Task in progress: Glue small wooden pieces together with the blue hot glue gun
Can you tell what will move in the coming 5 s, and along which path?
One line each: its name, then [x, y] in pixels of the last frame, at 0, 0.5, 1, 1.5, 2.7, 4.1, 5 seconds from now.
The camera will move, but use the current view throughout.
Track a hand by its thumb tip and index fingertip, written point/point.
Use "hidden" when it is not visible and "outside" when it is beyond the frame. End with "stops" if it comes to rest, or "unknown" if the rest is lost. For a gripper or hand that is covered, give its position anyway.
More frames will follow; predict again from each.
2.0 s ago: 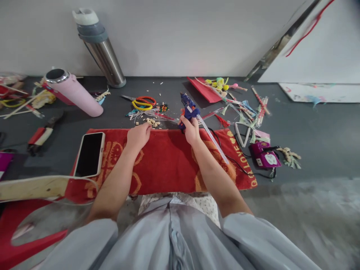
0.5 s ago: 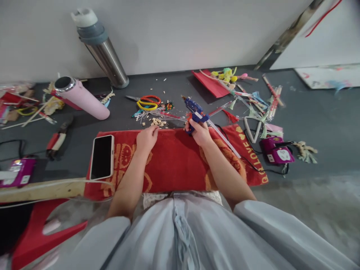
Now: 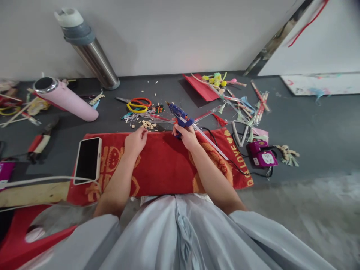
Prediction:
blue hot glue gun: [181, 116] [180, 118] [180, 118] [175, 121] [176, 119] [177, 121] [173, 121]
small wooden piece: hidden hidden hidden hidden [164, 138] [161, 147] [152, 129]
left hand: [146, 133]/[145, 132] [148, 132]/[148, 131] [149, 132]/[148, 132] [148, 134]/[146, 132] [167, 139]/[162, 140] [160, 148]/[162, 149] [153, 130]/[151, 130]
right hand: [175, 125]/[173, 121] [174, 126]/[173, 122] [174, 126]/[172, 123] [169, 130]/[168, 127] [162, 142]/[166, 124] [169, 130]/[170, 127] [170, 139]/[167, 131]

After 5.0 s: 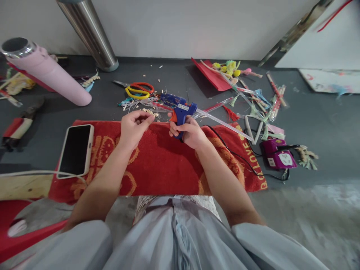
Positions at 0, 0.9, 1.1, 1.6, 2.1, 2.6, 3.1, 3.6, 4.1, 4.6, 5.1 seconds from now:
blue hot glue gun: [181, 106] [177, 109] [176, 110] [178, 111] [180, 110] [182, 106] [183, 105] [181, 104] [181, 111] [179, 114] [179, 114]
small wooden piece: [154, 116] [142, 108] [139, 106] [138, 107] [136, 108] [137, 108] [138, 108] [146, 111] [151, 113] [149, 112] [148, 111]
left hand: [154, 116]/[152, 117] [144, 106]/[142, 107] [140, 104]/[139, 107] [140, 105]/[136, 107] [138, 104]/[134, 110] [139, 106]/[135, 104] [141, 106]/[136, 105] [148, 110]/[144, 109] [151, 112]/[148, 111] [151, 111]/[146, 109] [150, 111]/[145, 111]
right hand: [176, 128]/[173, 118] [175, 129]/[170, 123] [175, 131]/[170, 126] [172, 127]/[170, 126] [174, 126]/[171, 125] [176, 121]/[174, 121] [175, 120]/[174, 119] [173, 120]/[173, 119] [176, 125]/[175, 127] [173, 127]/[173, 129] [173, 127]/[173, 129]

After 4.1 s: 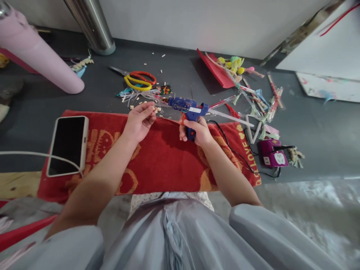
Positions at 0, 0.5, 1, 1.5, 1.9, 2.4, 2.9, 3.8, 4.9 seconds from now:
right hand: [183, 122]/[181, 123] [180, 123]/[178, 125] [180, 123]/[178, 125] [181, 123]/[178, 124] [181, 123]/[178, 125] [180, 124]/[180, 127] [180, 124]/[182, 129] [180, 124]/[180, 127] [179, 125]/[183, 130]

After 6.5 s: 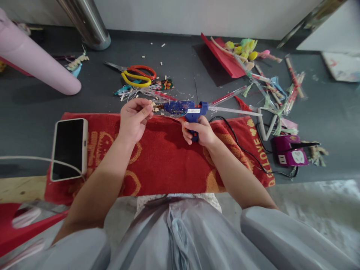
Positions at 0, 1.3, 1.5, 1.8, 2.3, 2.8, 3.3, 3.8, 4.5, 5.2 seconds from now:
blue hot glue gun: [189, 109] [192, 106] [197, 101] [229, 83] [231, 98] [232, 106] [226, 109] [232, 109] stops
small wooden piece: [152, 104] [153, 105] [151, 103] [148, 103] [146, 101] [147, 101] [144, 100] [138, 98] stops
left hand: [155, 104]/[148, 104] [156, 104]/[148, 104] [153, 102]/[146, 103] [151, 100]/[143, 101] [150, 99]/[142, 100] [150, 100]/[143, 99] [146, 98]/[139, 98] [139, 95]/[132, 96] [140, 96]/[134, 96] [141, 96]/[136, 97]
right hand: [183, 124]/[187, 130] [185, 122]/[184, 125] [188, 115]/[185, 116] [210, 103]/[210, 101] unknown

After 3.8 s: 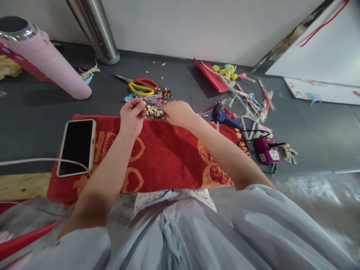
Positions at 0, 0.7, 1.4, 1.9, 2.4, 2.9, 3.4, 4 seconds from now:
small wooden piece: [145, 103] [146, 103] [147, 103] [148, 103] [149, 104] [156, 109] [160, 111] [163, 114]
left hand: [146, 101]/[141, 101] [147, 101]/[142, 101] [148, 102]/[144, 102] [149, 103]/[145, 103] [150, 103]/[146, 103] [159, 108]/[153, 108] [162, 110]/[156, 109] [167, 114]/[161, 113]
right hand: [168, 115]/[165, 115] [166, 116]/[165, 115] [168, 119]/[167, 116] [174, 122]/[171, 120] [172, 122]/[169, 121] [171, 121]/[169, 123] [169, 124]/[166, 124] [166, 118]/[168, 110]

